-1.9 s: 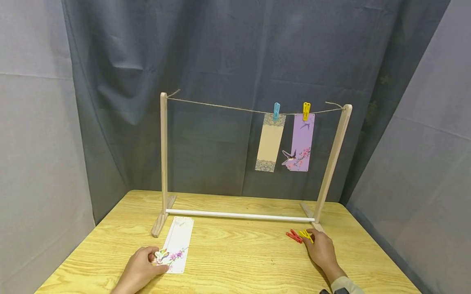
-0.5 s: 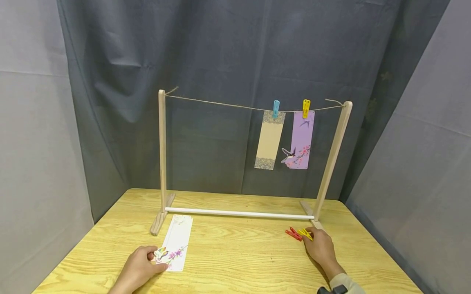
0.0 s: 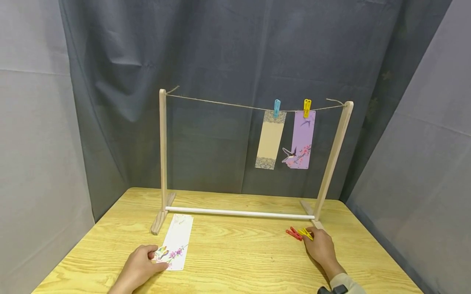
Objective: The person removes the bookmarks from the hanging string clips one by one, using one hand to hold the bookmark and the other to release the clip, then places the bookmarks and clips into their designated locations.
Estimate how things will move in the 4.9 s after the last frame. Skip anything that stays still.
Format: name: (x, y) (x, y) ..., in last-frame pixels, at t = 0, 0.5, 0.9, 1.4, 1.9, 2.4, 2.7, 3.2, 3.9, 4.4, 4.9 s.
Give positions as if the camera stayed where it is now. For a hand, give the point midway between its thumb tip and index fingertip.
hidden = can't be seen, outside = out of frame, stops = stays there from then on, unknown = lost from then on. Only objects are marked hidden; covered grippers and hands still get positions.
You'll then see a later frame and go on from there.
left hand: (173, 252) (174, 252) (174, 252) (174, 252) (174, 252) (176, 250) (178, 247) (178, 245) (180, 242) (186, 236) (196, 226)
right hand: (310, 231) (310, 231) (310, 231) (310, 231) (310, 230) (310, 228) (311, 226) (312, 225) (310, 223) (307, 220) (305, 214)

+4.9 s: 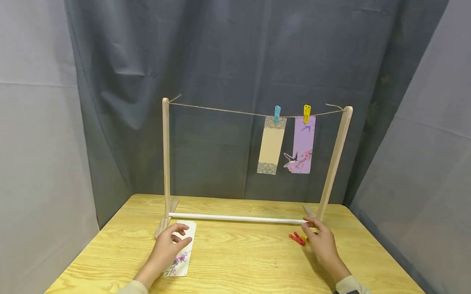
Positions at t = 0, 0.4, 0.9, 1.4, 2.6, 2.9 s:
left hand: (199, 231) (205, 223) (212, 214) (222, 201) (246, 173) (254, 171)
right hand: (307, 218) (304, 213) (302, 201) (301, 185) (295, 138) (294, 127)

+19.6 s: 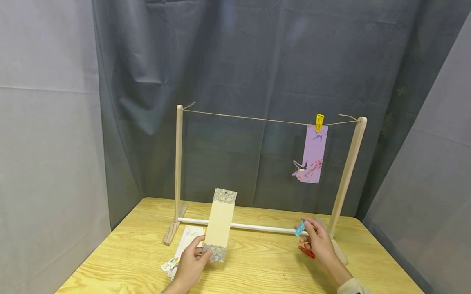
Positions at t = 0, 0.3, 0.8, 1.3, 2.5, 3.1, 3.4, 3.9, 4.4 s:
beige bookmark with patterned ends: (219, 225) (214, 227) (207, 229) (199, 230) (189, 237) (187, 240) (189, 244) (191, 247) (189, 250)
blue clothespin: (300, 229) (305, 239) (307, 249) (311, 256) stops
left hand: (218, 241) (213, 243) (206, 245) (198, 248) (186, 256) (185, 261) (187, 264) stops
right hand: (308, 217) (312, 226) (314, 236) (315, 242) (311, 253) stops

